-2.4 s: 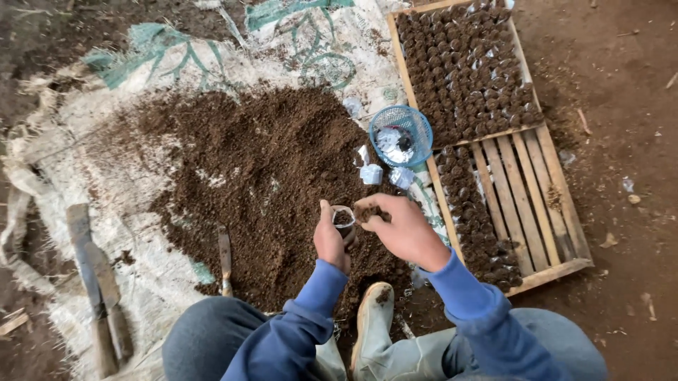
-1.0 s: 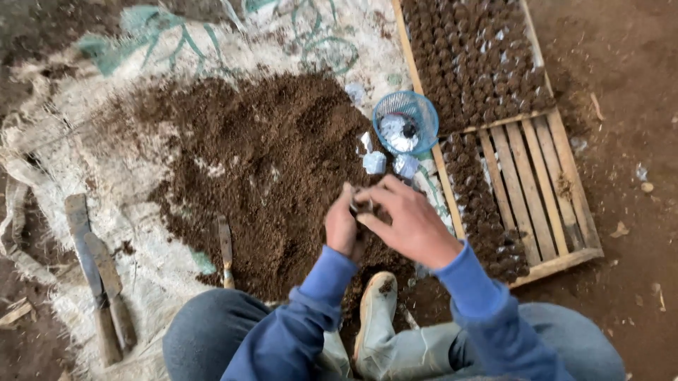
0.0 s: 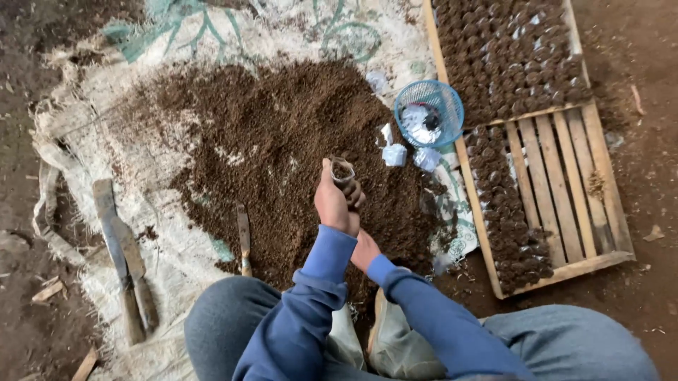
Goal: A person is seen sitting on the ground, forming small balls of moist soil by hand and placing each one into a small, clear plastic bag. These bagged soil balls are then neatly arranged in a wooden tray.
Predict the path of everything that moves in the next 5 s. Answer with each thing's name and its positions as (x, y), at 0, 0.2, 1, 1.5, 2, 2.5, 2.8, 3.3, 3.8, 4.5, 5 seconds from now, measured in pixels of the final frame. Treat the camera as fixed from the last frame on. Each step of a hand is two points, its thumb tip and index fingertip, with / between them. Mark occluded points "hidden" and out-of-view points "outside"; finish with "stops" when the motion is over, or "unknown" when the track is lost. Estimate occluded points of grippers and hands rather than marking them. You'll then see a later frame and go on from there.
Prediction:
small clear plastic bag: (342, 173) (354, 183) (390, 202) (390, 203) (391, 203) (391, 201) (389, 199) (387, 195) stops
left hand: (322, 160)/(351, 167) (336, 166)/(365, 178) (377, 184)/(388, 192) (377, 189)/(396, 202) (378, 188)/(394, 204) (376, 187)/(392, 206) (376, 184)/(392, 200) (377, 178)/(391, 195) (373, 178)/(394, 194) (370, 172)/(394, 184) (370, 171)/(395, 184)
right hand: (354, 251)/(352, 248) (355, 243)/(358, 243) (400, 201)/(401, 187) (400, 198)/(398, 189) (403, 202)/(397, 190) (403, 191)/(394, 182) (399, 200)/(395, 193) (404, 195)/(399, 190) (401, 193)/(396, 184) (400, 204)/(395, 202) (402, 205)/(393, 203)

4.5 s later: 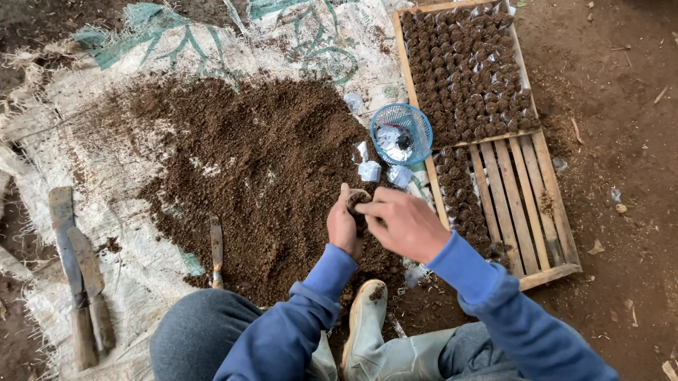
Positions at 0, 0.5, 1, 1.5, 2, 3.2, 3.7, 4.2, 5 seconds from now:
small clear plastic bag: (358, 202) (358, 202) (350, 199) (340, 196) (345, 199) (362, 209) (358, 207) (360, 205) (350, 204)
left hand: (341, 184)/(364, 196) (341, 183)/(365, 196) (333, 180)/(359, 195) (319, 177)/(345, 193) (324, 179)/(354, 194) (349, 190)/(369, 206) (344, 188)/(361, 208) (347, 186)/(368, 193) (331, 180)/(356, 194)
right hand: (370, 213)/(365, 212) (373, 213)/(364, 212) (372, 214)/(351, 205) (347, 254)/(367, 232) (348, 242)/(348, 244) (372, 200)/(368, 193) (371, 209)/(370, 201) (363, 208)/(359, 197) (371, 219)/(353, 214)

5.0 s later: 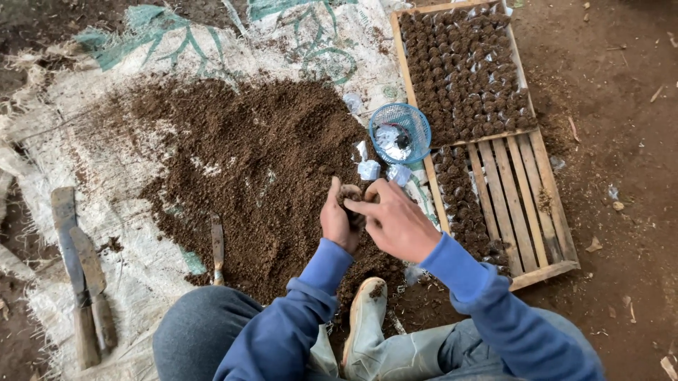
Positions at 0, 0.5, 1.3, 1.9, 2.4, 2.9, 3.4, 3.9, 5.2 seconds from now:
small clear plastic bag: (351, 200) (362, 197) (353, 199) (356, 195) (355, 195) (354, 195) (353, 195) (359, 196) (344, 186)
left hand: (332, 177)/(357, 191) (347, 175)/(370, 195) (335, 173)/(359, 194) (337, 171)/(367, 191) (329, 173)/(359, 189) (334, 165)/(361, 188) (327, 169)/(361, 187) (343, 167)/(371, 186) (322, 165)/(357, 178)
right hand: (371, 214)/(354, 210) (371, 200)/(372, 194) (369, 212)/(356, 209) (362, 198)/(361, 193) (360, 206)/(358, 206) (360, 205)/(360, 204) (360, 206)/(356, 194) (372, 195)/(372, 187) (346, 247)/(350, 252)

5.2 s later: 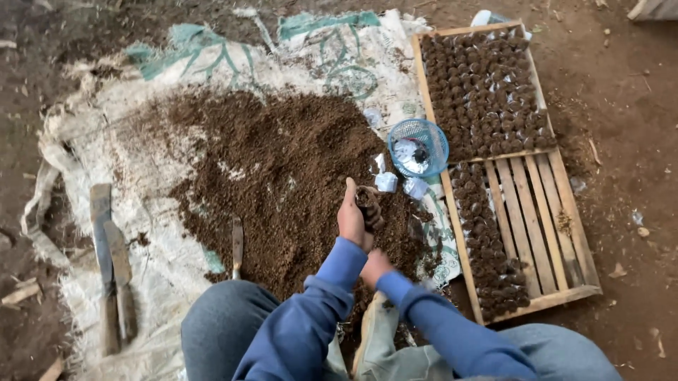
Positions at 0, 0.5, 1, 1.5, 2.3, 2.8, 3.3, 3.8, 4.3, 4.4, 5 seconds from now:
small clear plastic bag: (366, 199) (373, 212) (374, 210) (375, 211) (473, 208) (531, 249) (514, 250) (517, 253) stops
left hand: (345, 179)/(378, 192) (357, 195)/(379, 208) (358, 194)/(377, 212) (358, 190)/(377, 212) (379, 209)/(365, 214) (363, 224)/(354, 235) (360, 235)/(353, 239) (361, 237)/(351, 240) (363, 237)/(355, 238) (362, 237)/(354, 238) (366, 230)/(355, 234)
right hand: (363, 260)/(367, 265) (388, 202)/(384, 195) (391, 197)/(381, 190) (397, 200)/(382, 199) (473, 217)/(469, 208) (523, 255)/(526, 252) (507, 257)/(512, 248) (514, 249)/(513, 249) (513, 253)/(515, 255) (513, 251)/(517, 256) (521, 241)/(522, 250)

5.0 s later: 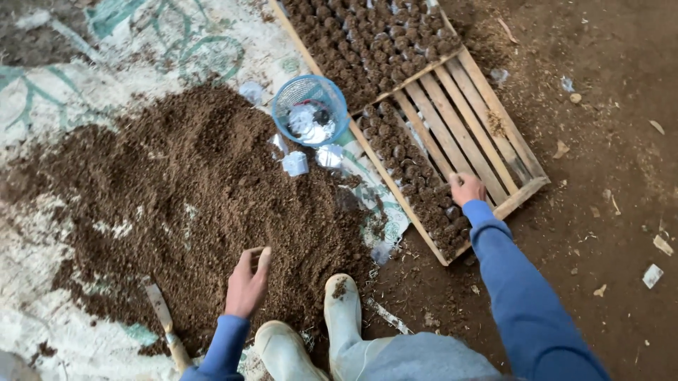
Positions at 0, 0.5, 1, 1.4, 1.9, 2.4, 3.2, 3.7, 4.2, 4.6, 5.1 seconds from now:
small clear plastic bag: (347, 199) (347, 199) (323, 189) (276, 210) (271, 209) (276, 205) (271, 208) (264, 208) (259, 208) (251, 210) (238, 195)
left hand: (268, 253)/(265, 253) (275, 250)/(263, 248) (262, 227)/(268, 228) (269, 208)/(267, 204) (272, 204)/(264, 201) (272, 205)/(271, 203) (275, 206)/(272, 213) (258, 210)/(250, 204) (267, 214)/(263, 199) (261, 209)/(246, 208) (252, 196)/(234, 196)
right hand: (453, 174)/(457, 182) (342, 215)/(343, 200) (334, 184)/(333, 182) (281, 193)/(281, 177) (277, 204)/(274, 198) (279, 192)/(287, 191) (276, 202)/(280, 197) (277, 196)/(284, 188) (272, 210)/(272, 205) (272, 224)/(271, 224) (287, 285)/(286, 232)

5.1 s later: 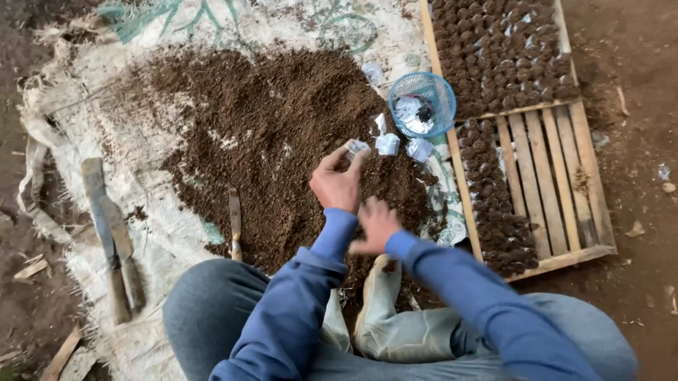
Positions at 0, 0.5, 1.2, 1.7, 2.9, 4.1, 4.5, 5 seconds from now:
small clear plastic bag: (357, 149) (350, 156) (374, 170) (352, 180) (348, 185) (345, 184) (348, 183) (345, 179)
left hand: (366, 155)/(349, 150) (360, 160)/(343, 155) (377, 172)/(369, 162) (349, 184)/(349, 180) (342, 186)/(347, 192) (340, 189)/(344, 190) (347, 188)/(351, 182) (340, 190)/(342, 184)
right hand: (346, 248)/(359, 204) (340, 256)/(352, 243) (350, 236)/(380, 203) (358, 203)/(360, 210) (353, 185)/(355, 181) (355, 253)/(375, 224) (360, 215)/(366, 219) (365, 177)/(356, 168)

